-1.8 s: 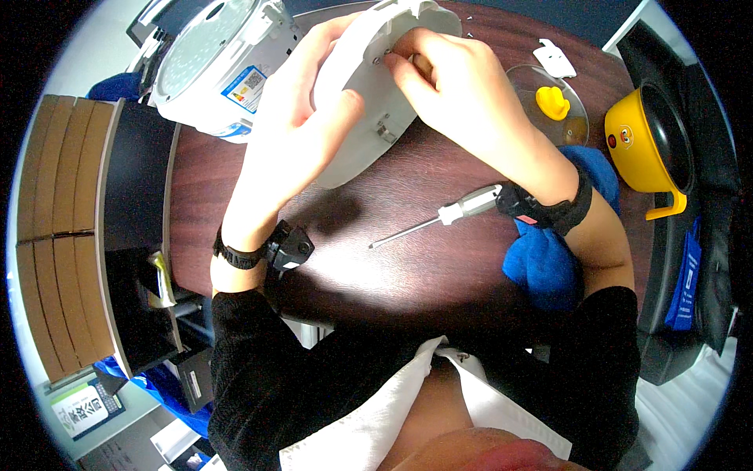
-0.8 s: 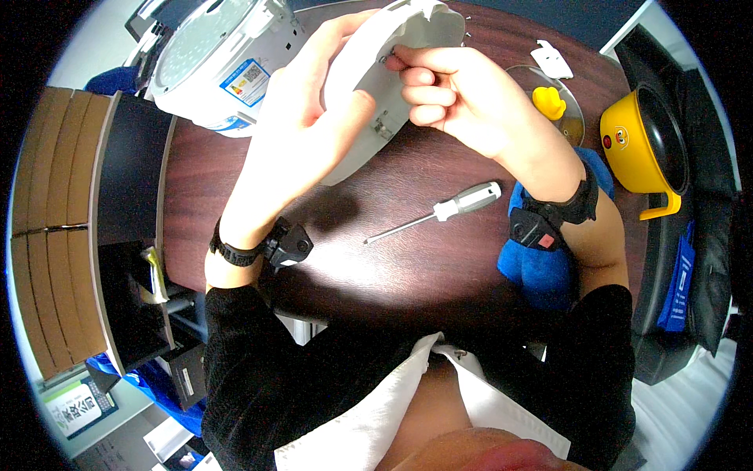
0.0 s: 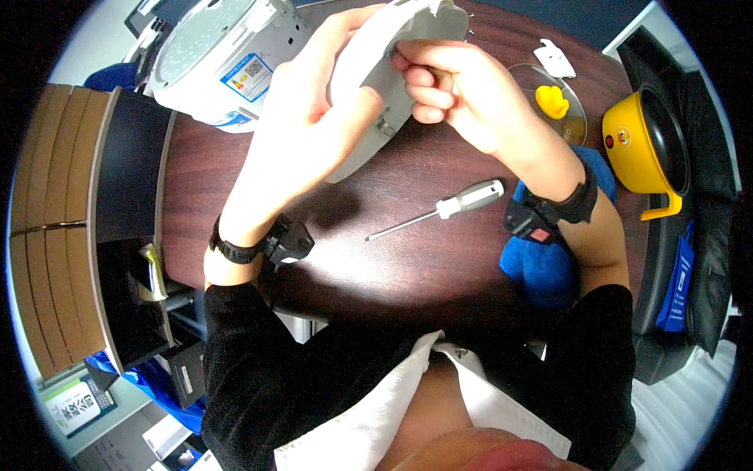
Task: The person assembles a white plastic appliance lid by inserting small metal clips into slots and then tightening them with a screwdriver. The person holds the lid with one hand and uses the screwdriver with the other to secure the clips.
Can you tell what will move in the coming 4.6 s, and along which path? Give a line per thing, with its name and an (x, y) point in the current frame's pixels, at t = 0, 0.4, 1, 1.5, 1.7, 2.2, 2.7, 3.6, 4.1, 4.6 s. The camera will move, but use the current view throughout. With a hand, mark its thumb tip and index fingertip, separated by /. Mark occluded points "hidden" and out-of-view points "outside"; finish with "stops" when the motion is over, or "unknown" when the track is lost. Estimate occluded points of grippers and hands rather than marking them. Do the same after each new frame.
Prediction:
white plastic appliance lid: (382, 88) (376, 82) (368, 89) (349, 87) (349, 83) (347, 84) (352, 73) (353, 68) (357, 60) (365, 65)
screwdriver with white and grey handle: (438, 211) (438, 211) (438, 211) (438, 210) (437, 206) (476, 122) (474, 72) (448, 102) (421, 115) (474, 76)
small metal screw: (395, 48) (395, 46) (396, 44) (360, 47) (361, 43) (361, 44) (366, 37) (362, 30) (361, 22) (373, 28)
left hand: (365, 96)/(378, 20) (352, 84)/(368, 13) (372, 77)/(407, 2) (322, 62)/outside (324, 54)/(346, 0) (326, 46)/(352, 1) (324, 48)/(348, 1) (318, 46)/(342, 5) (327, 48)/outside (316, 55)/(332, 14)
right hand: (413, 47)/(400, 66) (400, 50)/(409, 46) (399, 58)/(400, 78) (466, 210)/(470, 176) (458, 214)/(465, 190) (512, 146)/(519, 118) (511, 103)/(517, 79) (469, 108)/(476, 140) (455, 109)/(421, 153) (486, 98)/(500, 75)

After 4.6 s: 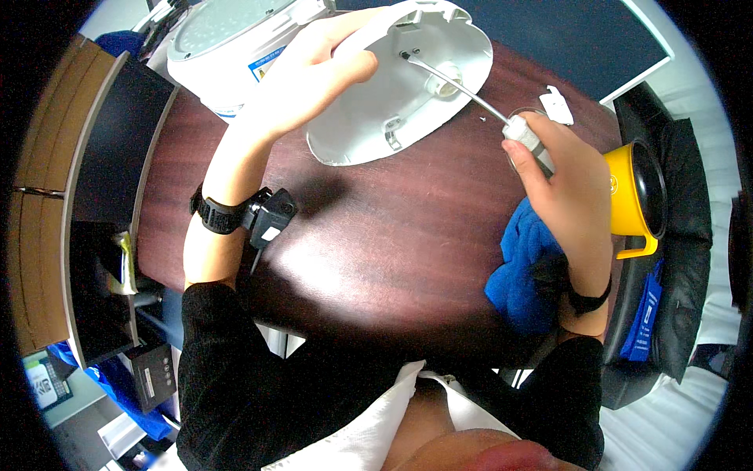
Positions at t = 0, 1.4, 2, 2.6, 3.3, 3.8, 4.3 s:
white plastic appliance lid: (400, 86) (402, 82) (395, 93) (397, 95) (407, 77) (416, 82) (419, 71)
screwdriver with white and grey handle: (507, 121) (490, 142) (499, 134) (498, 136) (489, 151) (513, 138) (510, 159)
small metal screw: (416, 52) (412, 44) (411, 55) (413, 56) (417, 39) (421, 38) (425, 32)
left hand: (357, 65)/(379, 27) (373, 64)/(391, 19) (362, 69)/(383, 35) (369, 71)/(394, 34) (366, 69)/(377, 21) (352, 71)/(359, 27) (372, 77)/(379, 26)
right hand: (510, 142)/(525, 123) (489, 157)/(488, 169) (491, 154)/(500, 140) (491, 153)/(498, 145) (495, 141)/(455, 173) (490, 153)/(500, 145) (505, 143)/(464, 184)

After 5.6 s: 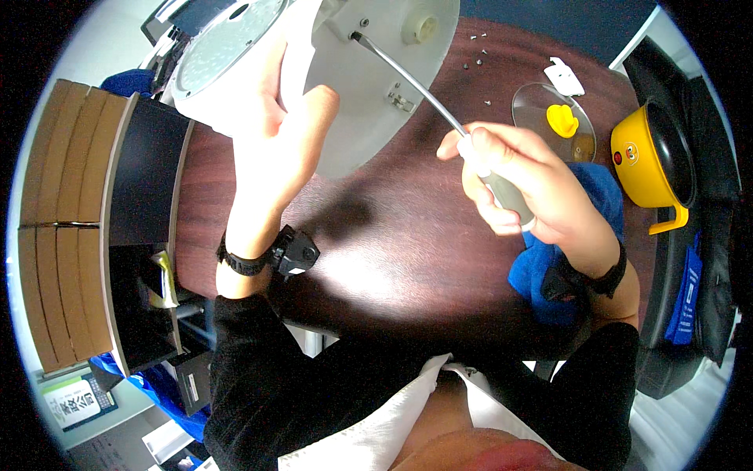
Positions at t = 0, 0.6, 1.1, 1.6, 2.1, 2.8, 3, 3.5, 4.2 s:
white plastic appliance lid: (372, 74) (376, 76) (371, 92) (372, 97) (372, 95) (378, 76) (380, 69) (374, 87) (387, 83)
screwdriver with white and grey handle: (462, 133) (479, 102) (476, 109) (481, 105) (479, 112) (445, 140) (448, 138) (483, 106) (456, 153)
small metal screw: (365, 22) (368, 30) (372, 49) (374, 53) (374, 52) (374, 28) (379, 31) (373, 41) (384, 35)
left hand: (319, 94)/(315, 22) (315, 73)/(323, 23) (324, 72)/(331, 29) (333, 80)/(346, 40) (333, 87)/(349, 37) (326, 92)/(320, 31) (333, 87)/(322, 29) (316, 78)/(321, 33) (333, 96)/(334, 32)
right hand: (475, 131)/(449, 161) (485, 118)/(478, 126) (487, 130)/(495, 99) (491, 125)/(499, 99) (485, 135)/(487, 108) (457, 148)/(432, 158) (468, 142)/(432, 160) (489, 127)/(490, 96) (453, 168)/(437, 176)

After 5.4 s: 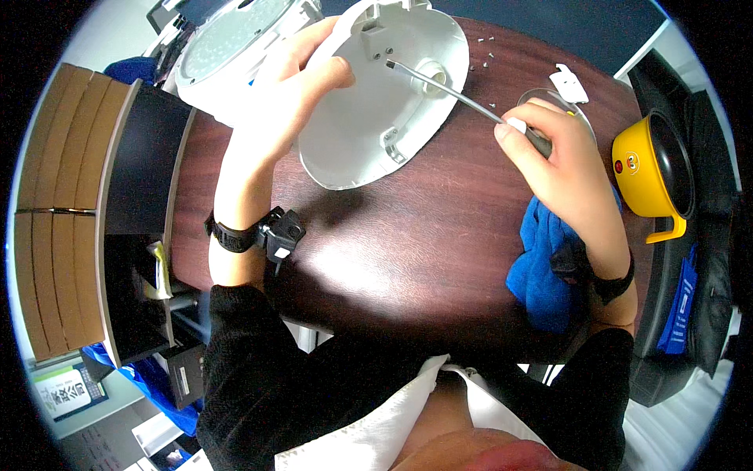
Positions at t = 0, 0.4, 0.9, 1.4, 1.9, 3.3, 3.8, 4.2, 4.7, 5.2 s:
white plastic appliance lid: (382, 94) (380, 103) (386, 104) (404, 106) (409, 111) (369, 117) (384, 127) (396, 121) (403, 110) (400, 85)
screwdriver with white and grey handle: (498, 119) (497, 116) (502, 114) (566, 61) (483, 21) (509, 98) (482, 41) (489, 46) (497, 48) (510, 40)
small metal screw: (388, 51) (391, 59) (403, 60) (426, 69) (443, 71) (382, 67) (392, 90) (399, 90) (398, 84) (391, 57)
left hand: (350, 66)/(353, 29) (344, 77)/(351, 45) (353, 75)/(356, 30) (383, 89)/(407, 37) (400, 91)/(413, 43) (350, 77)/(395, 78) (338, 77)/(387, 77) (319, 72)/(360, 76) (349, 130)/(377, 69) (344, 89)/(372, 40)
right hand: (498, 133)/(515, 134) (496, 134)/(514, 115) (497, 133)/(519, 117) (507, 80)/(528, 67) (460, 47)/(460, 18) (513, 117)/(511, 94) (455, 68)/(462, 35) (468, 59)/(480, 57) (479, 56)/(494, 51) (493, 52)/(494, 39)

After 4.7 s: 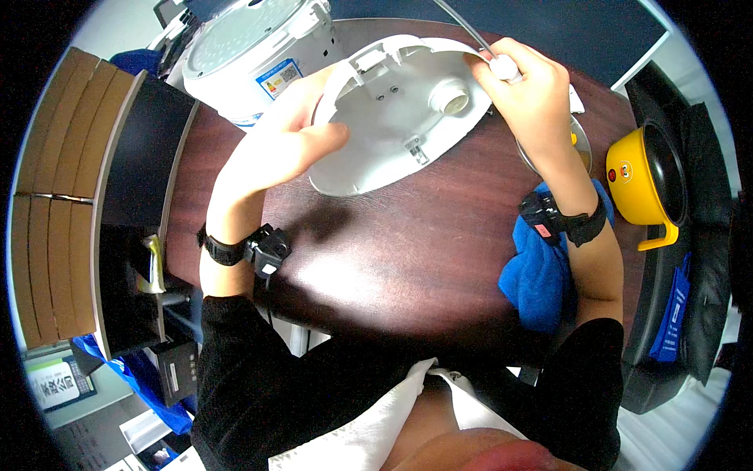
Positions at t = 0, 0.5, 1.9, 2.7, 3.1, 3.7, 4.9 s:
white plastic appliance lid: (398, 114) (396, 90) (394, 69) (381, 67) (388, 67) (383, 69) (399, 94)
screwdriver with white and grey handle: (493, 57) (506, 49) (434, 155) (463, 124) (458, 136) (455, 132) (469, 128)
small metal screw: (394, 89) (389, 63) (385, 43) (373, 42) (372, 37) (371, 38) (388, 62)
left hand: (345, 132)/(375, 74) (343, 92)/(372, 45) (355, 79)/(367, 38) (333, 88)/(339, 49) (331, 82)/(344, 38) (339, 70)/(348, 38) (349, 95)/(368, 62)
right hand: (475, 64)/(490, 60) (488, 60)/(490, 48) (445, 153)/(414, 159) (460, 145)/(451, 124) (464, 143)/(439, 135) (458, 141)/(451, 137) (482, 155)/(474, 127)

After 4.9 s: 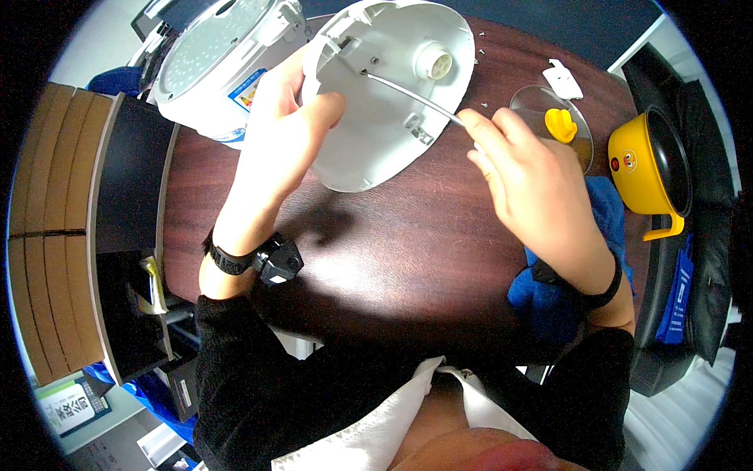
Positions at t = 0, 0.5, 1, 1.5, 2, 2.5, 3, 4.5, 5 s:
white plastic appliance lid: (388, 95) (383, 80) (377, 69) (367, 68) (376, 65) (368, 64) (387, 81) (385, 87) (369, 66)
screwdriver with white and grey handle: (467, 127) (456, 148) (443, 157) (474, 120) (446, 165) (441, 169) (498, 127) (498, 120) (452, 171)
small metal screw: (374, 61) (365, 45) (357, 38) (349, 38) (354, 37) (347, 39) (368, 52) (373, 57) (356, 44)
left hand: (334, 101)/(352, 63) (322, 95)/(334, 57) (319, 99)/(325, 59) (309, 109)/(319, 56) (320, 101)/(323, 63) (321, 113)/(309, 53) (328, 117)/(328, 51) (325, 107)/(337, 41) (327, 103)/(325, 37)
right hand: (483, 156)/(473, 126) (457, 163)/(449, 157) (444, 167)/(442, 187) (469, 145)/(492, 124) (458, 157)/(439, 203) (438, 176)/(443, 207) (494, 152)/(523, 132) (489, 146)/(510, 121) (465, 152)/(445, 212)

